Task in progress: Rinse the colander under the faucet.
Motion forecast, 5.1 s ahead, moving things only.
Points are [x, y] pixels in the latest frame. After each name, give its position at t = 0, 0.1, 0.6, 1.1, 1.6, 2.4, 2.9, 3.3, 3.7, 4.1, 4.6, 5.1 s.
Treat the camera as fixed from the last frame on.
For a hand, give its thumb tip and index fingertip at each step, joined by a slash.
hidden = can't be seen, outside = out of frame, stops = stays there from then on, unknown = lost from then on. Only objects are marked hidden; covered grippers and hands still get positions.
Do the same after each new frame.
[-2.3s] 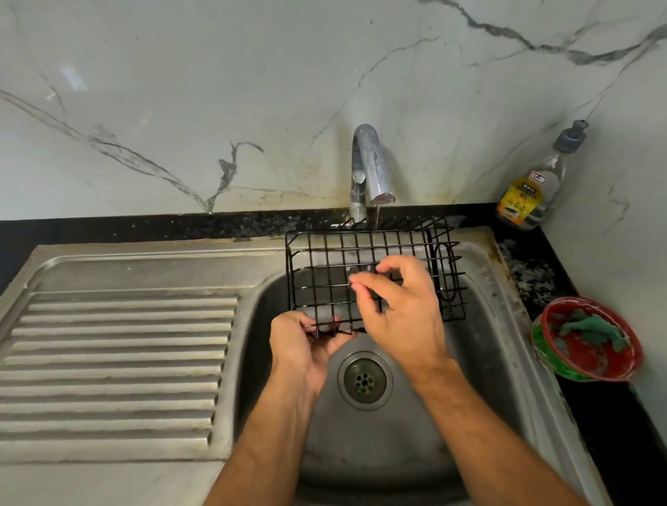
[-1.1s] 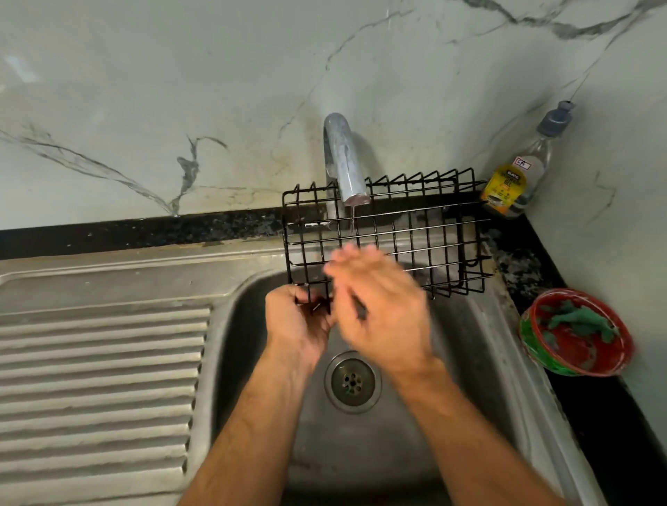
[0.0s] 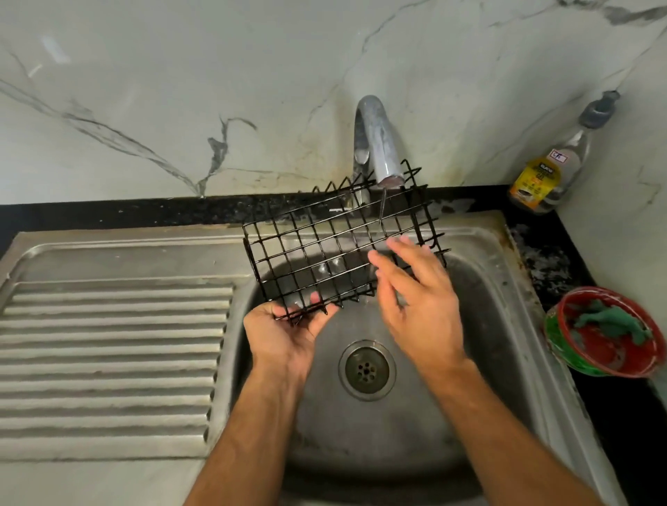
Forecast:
black wire basket colander: [344, 245] [354, 243] [373, 216] [411, 217] [362, 214] [356, 261] [354, 290] [388, 277] [397, 290] [365, 304] [369, 307] [364, 311]
chrome faucet lever handle: [339, 210] [339, 210] [339, 210] [339, 210] [339, 210] [339, 210] [339, 210] [339, 210] [339, 210] [339, 210] [339, 210] [360, 211]
left hand: [295, 309]/[295, 296] [301, 305]/[299, 294] [317, 271]/[316, 268] [342, 260]/[339, 262] [300, 266]/[297, 272] [291, 317]/[301, 283] [315, 265]/[325, 235] [360, 255]/[372, 219] [363, 272]/[389, 240] [318, 296]/[345, 253] [322, 302]/[349, 259] [317, 306]/[342, 263]
right hand: [373, 272]/[373, 252] [368, 269]/[373, 250] [411, 236]/[454, 193] [443, 236]/[498, 204] [399, 223]/[451, 186] [334, 219]/[348, 175] [382, 237]/[383, 217] [427, 264]/[420, 238] [429, 277]/[420, 255] [395, 218]/[385, 210] [344, 210]/[338, 210] [370, 214]/[359, 196]

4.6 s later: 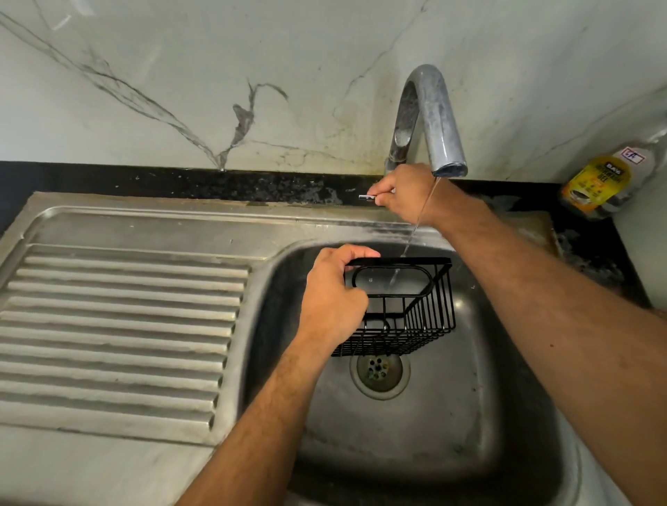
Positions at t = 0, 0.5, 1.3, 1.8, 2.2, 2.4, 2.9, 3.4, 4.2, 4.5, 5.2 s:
black wire basket colander: [396, 307] [389, 311] [379, 327] [386, 362] [366, 359] [359, 361] [333, 397] [154, 359] outside outside outside
chrome faucet lever handle: [369, 196] [394, 199] stops
left hand: [343, 296]/[378, 252] [339, 300]/[369, 256] [325, 301]/[366, 264] [351, 313]/[343, 248] [340, 330]/[313, 272] [310, 329]/[305, 286] [285, 413]/[275, 311] [80, 360]/[92, 266] outside outside outside
right hand: [374, 196]/[366, 196] [405, 204]/[395, 182] [392, 368]/[434, 292] [398, 368]/[459, 305] [431, 344]/[449, 299] [405, 360]/[439, 291] [383, 391]/[412, 332] [160, 357]/[227, 292] outside/[44, 270] outside/[49, 273] outside/[6, 272]

